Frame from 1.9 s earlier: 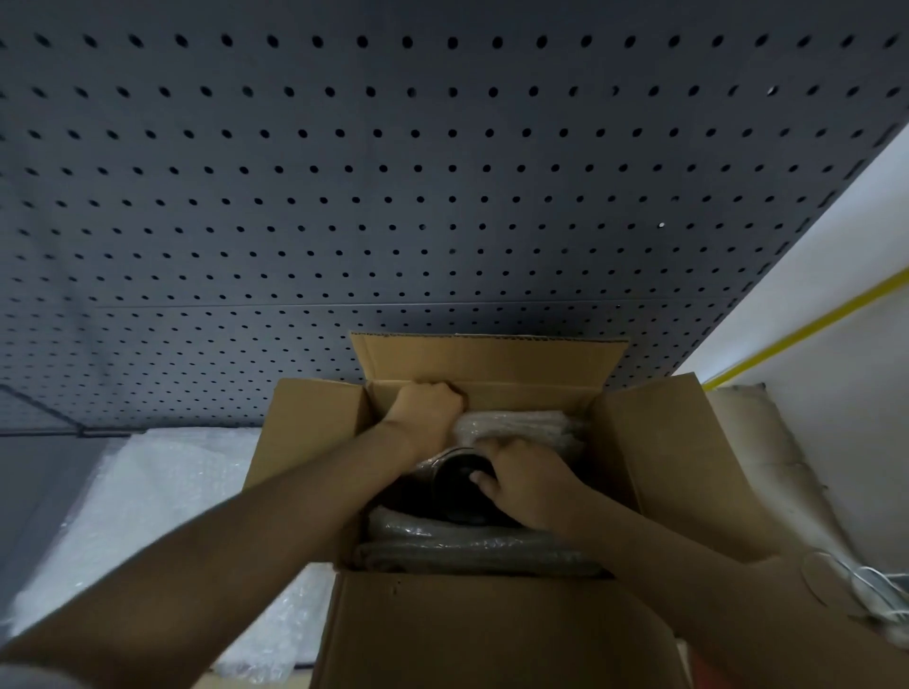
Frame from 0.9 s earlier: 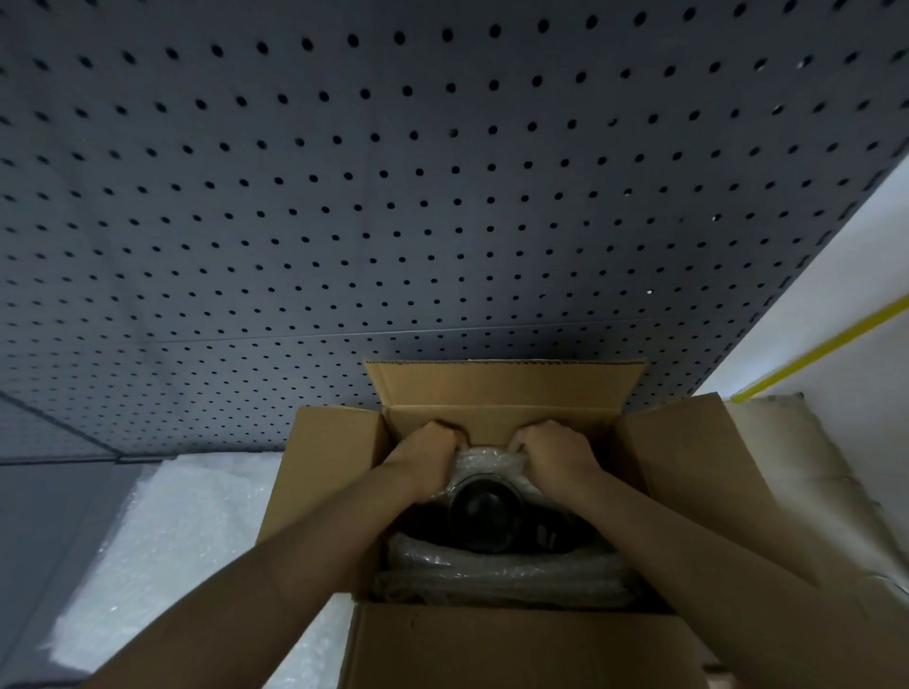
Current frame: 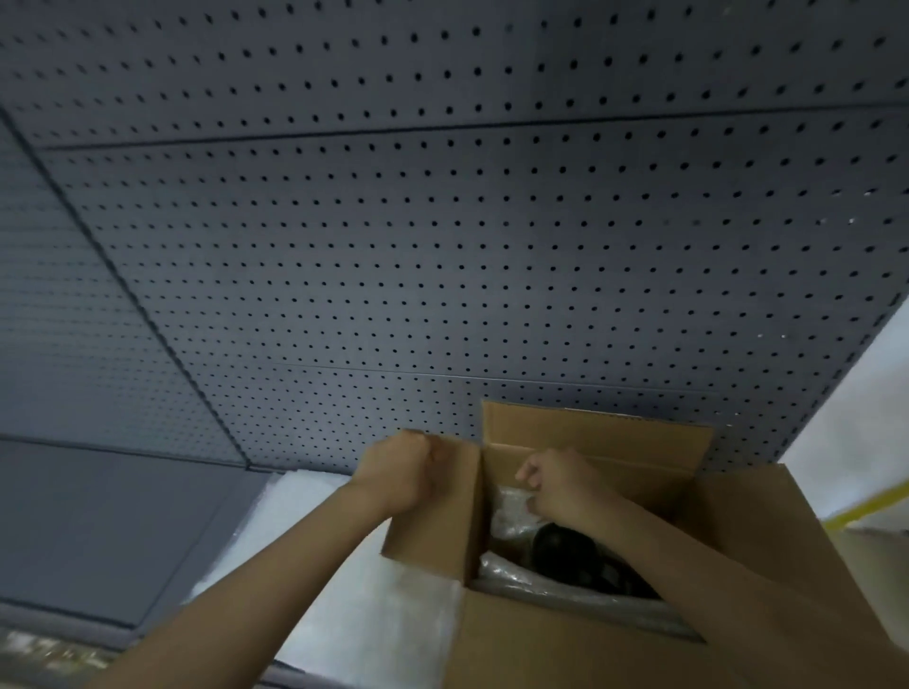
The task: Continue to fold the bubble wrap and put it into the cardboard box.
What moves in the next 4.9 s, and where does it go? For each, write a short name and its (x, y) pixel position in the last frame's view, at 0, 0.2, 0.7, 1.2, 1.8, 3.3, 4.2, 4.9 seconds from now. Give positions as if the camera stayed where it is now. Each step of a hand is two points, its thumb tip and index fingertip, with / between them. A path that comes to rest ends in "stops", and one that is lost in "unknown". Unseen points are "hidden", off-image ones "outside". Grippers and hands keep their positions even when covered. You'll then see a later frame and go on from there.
folded bubble wrap sheet: (348, 585) (348, 585) (348, 585) (348, 585) (358, 578) (290, 560) (298, 480) (275, 461)
left hand: (428, 460)/(442, 452) (354, 474)/(371, 453) (207, 512)/(230, 491) (280, 565)/(296, 551) (309, 592)/(329, 569) (210, 568)/(211, 563) (203, 465)/(231, 460) (209, 464)/(230, 443)
right hand: (532, 503)/(516, 478) (493, 473)/(478, 476) (326, 492)/(324, 488) (381, 589)/(410, 561) (389, 582)/(456, 596) (287, 541)/(294, 534) (296, 469)/(321, 458) (213, 474)/(270, 439)

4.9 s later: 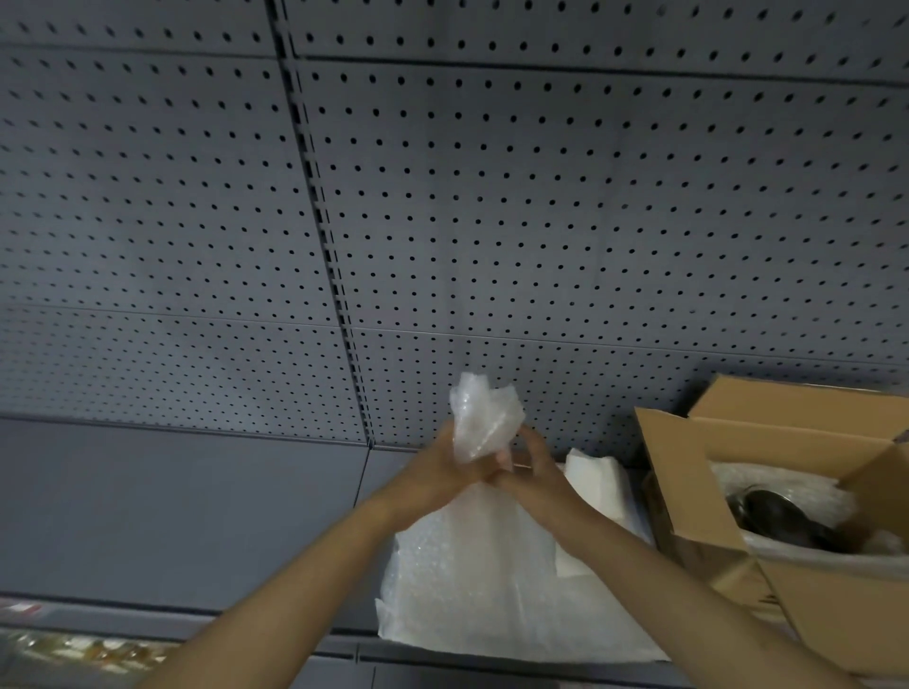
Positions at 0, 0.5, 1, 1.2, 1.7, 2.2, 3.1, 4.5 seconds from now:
folded bubble wrap sheet: (486, 440) (501, 510) (487, 496) (500, 492) (525, 503) (534, 518) (575, 473) (728, 503)
left hand: (513, 448)/(511, 423) (494, 442)/(501, 446) (449, 418)/(486, 435) (488, 450)/(493, 448) (533, 564)/(533, 451) (527, 557)/(530, 468) (556, 503)/(555, 446) (693, 495)/(688, 463)
right hand: (478, 457)/(506, 417) (493, 446)/(494, 422) (465, 493)/(491, 459) (479, 485)/(485, 471) (497, 503)/(515, 482) (537, 558)/(532, 494) (586, 509)/(589, 443) (728, 509)/(717, 487)

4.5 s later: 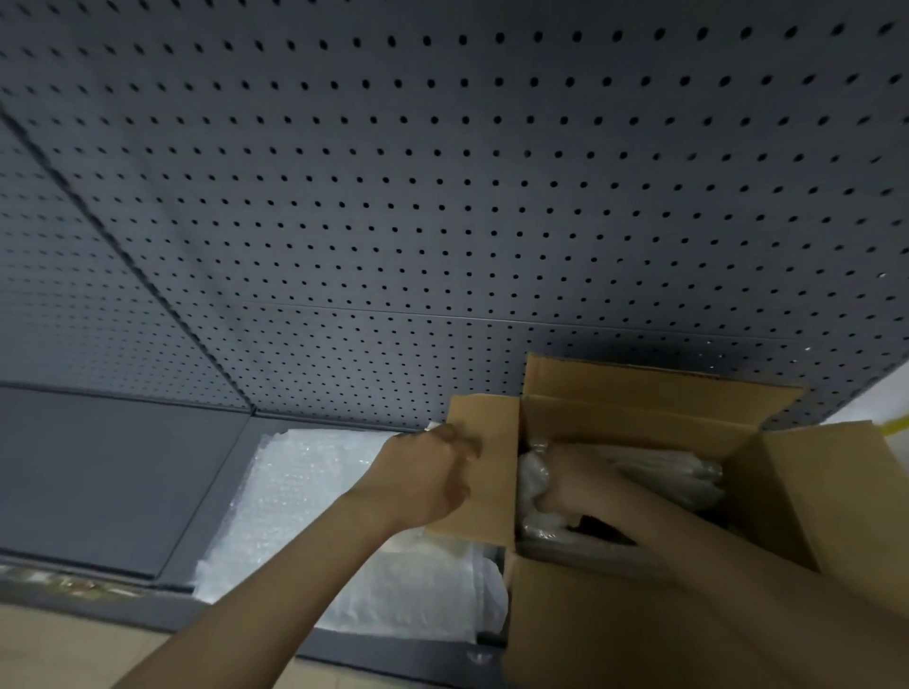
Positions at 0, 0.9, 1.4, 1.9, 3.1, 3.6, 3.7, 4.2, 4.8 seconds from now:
small white foam wrap: (422, 540) (422, 540) (422, 540) (428, 479) (302, 479) (324, 465) (355, 465) (711, 510) (691, 507)
left hand: (468, 482)/(483, 446) (466, 476)/(482, 450) (318, 494)/(330, 455) (219, 535)/(238, 506) (271, 483)/(287, 443) (283, 486)/(305, 447) (312, 489)/(336, 447) (536, 533)/(530, 521) (538, 452)/(554, 439)
right hand: (536, 496)/(544, 470) (551, 502)/(555, 482) (363, 410)/(358, 410) (376, 549)/(394, 493) (317, 476)/(305, 455) (299, 498)/(307, 439) (333, 495)/(351, 431) (761, 537)/(757, 488) (717, 478)/(700, 459)

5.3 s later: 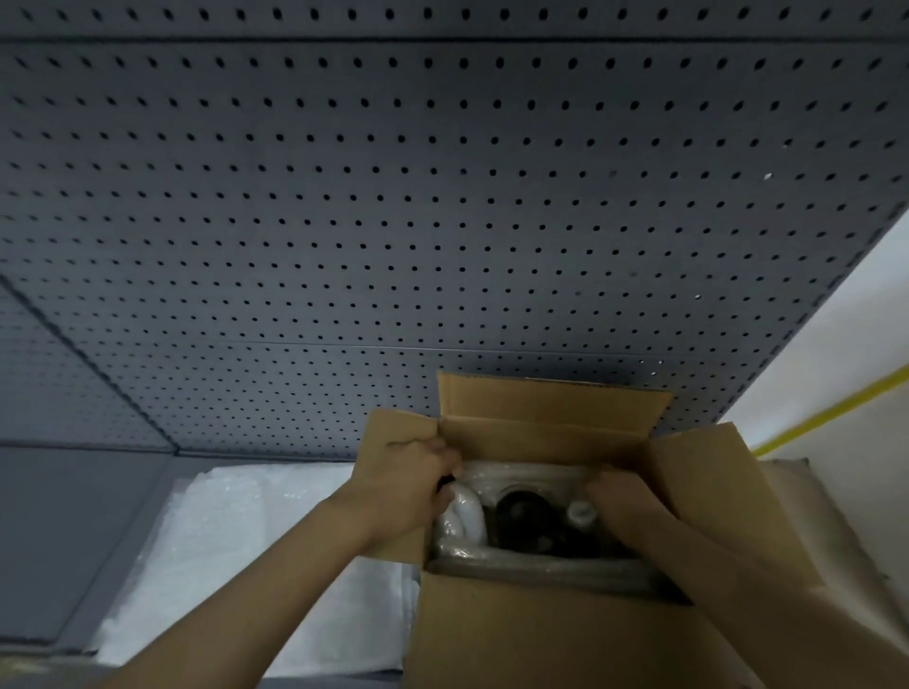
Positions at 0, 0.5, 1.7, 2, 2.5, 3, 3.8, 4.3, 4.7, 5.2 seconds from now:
small white foam wrap: (582, 513) (585, 520) (627, 513) stops
folded bubble wrap sheet: (256, 561) (256, 561) (256, 561) (256, 561) (284, 564) (269, 564) (188, 560) (215, 559) (219, 562) (208, 509)
left hand: (459, 478)/(466, 465) (452, 503)/(451, 486) (156, 568)/(179, 536) (220, 586)/(249, 530) (234, 574)/(256, 534) (217, 583)/(266, 541) (143, 536)/(164, 508) (191, 577)/(221, 544) (195, 584)/(227, 552) (164, 513)/(159, 477)
right hand: (592, 502)/(591, 500) (590, 489)/(601, 507) (261, 558)/(267, 525) (268, 602)/(285, 553) (372, 615)/(415, 619) (336, 612)/(385, 602) (148, 619)/(149, 616) (151, 674)/(180, 604) (242, 558)/(276, 538) (234, 525)/(251, 490)

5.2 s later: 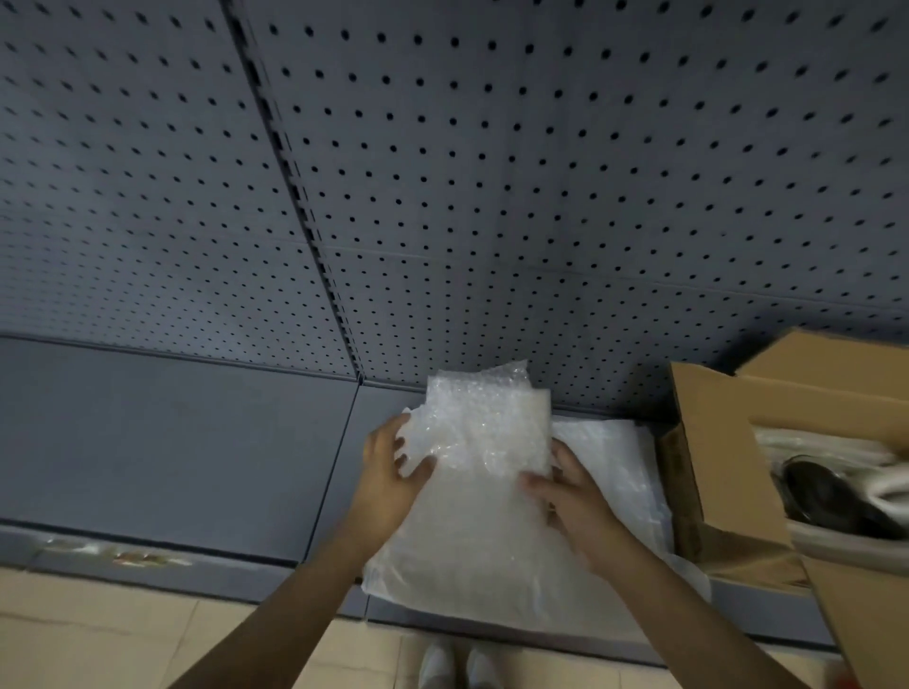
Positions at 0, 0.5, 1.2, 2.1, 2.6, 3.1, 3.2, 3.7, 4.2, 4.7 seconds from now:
folded bubble wrap sheet: (480, 455) (515, 399) (548, 425) (559, 380) (560, 355) (567, 390) (587, 387) (793, 427) outside outside
left hand: (434, 455)/(414, 415) (470, 397)/(471, 390) (481, 348)/(485, 392) (544, 408)/(491, 323) (549, 360)/(510, 359) (541, 388)/(549, 392) (557, 386)/(564, 392) (629, 404)/(617, 358) (823, 443)/(786, 405) (754, 452)/(737, 398)
right hand: (520, 475)/(524, 437) (570, 412)/(560, 372) (658, 381)/(632, 404) (580, 409)/(630, 378) (573, 420)/(575, 367) (523, 439)/(615, 360) (549, 416)/(633, 354) (770, 429)/(846, 389) outside outside

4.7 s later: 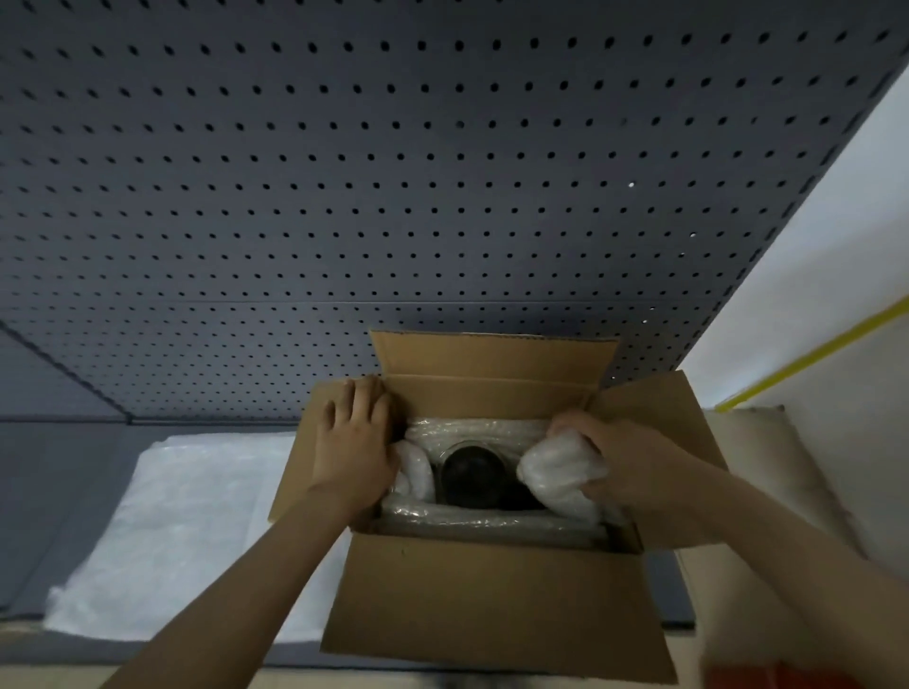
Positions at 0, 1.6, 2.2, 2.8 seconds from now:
small white foam wrap: (537, 463) (537, 463) (537, 463) (543, 444)
folded bubble wrap sheet: (564, 472) (560, 500) (557, 499) hidden
right hand: (578, 486)/(546, 433) (563, 505)/(540, 460) (559, 486)/(560, 481) (512, 486)/(506, 467)

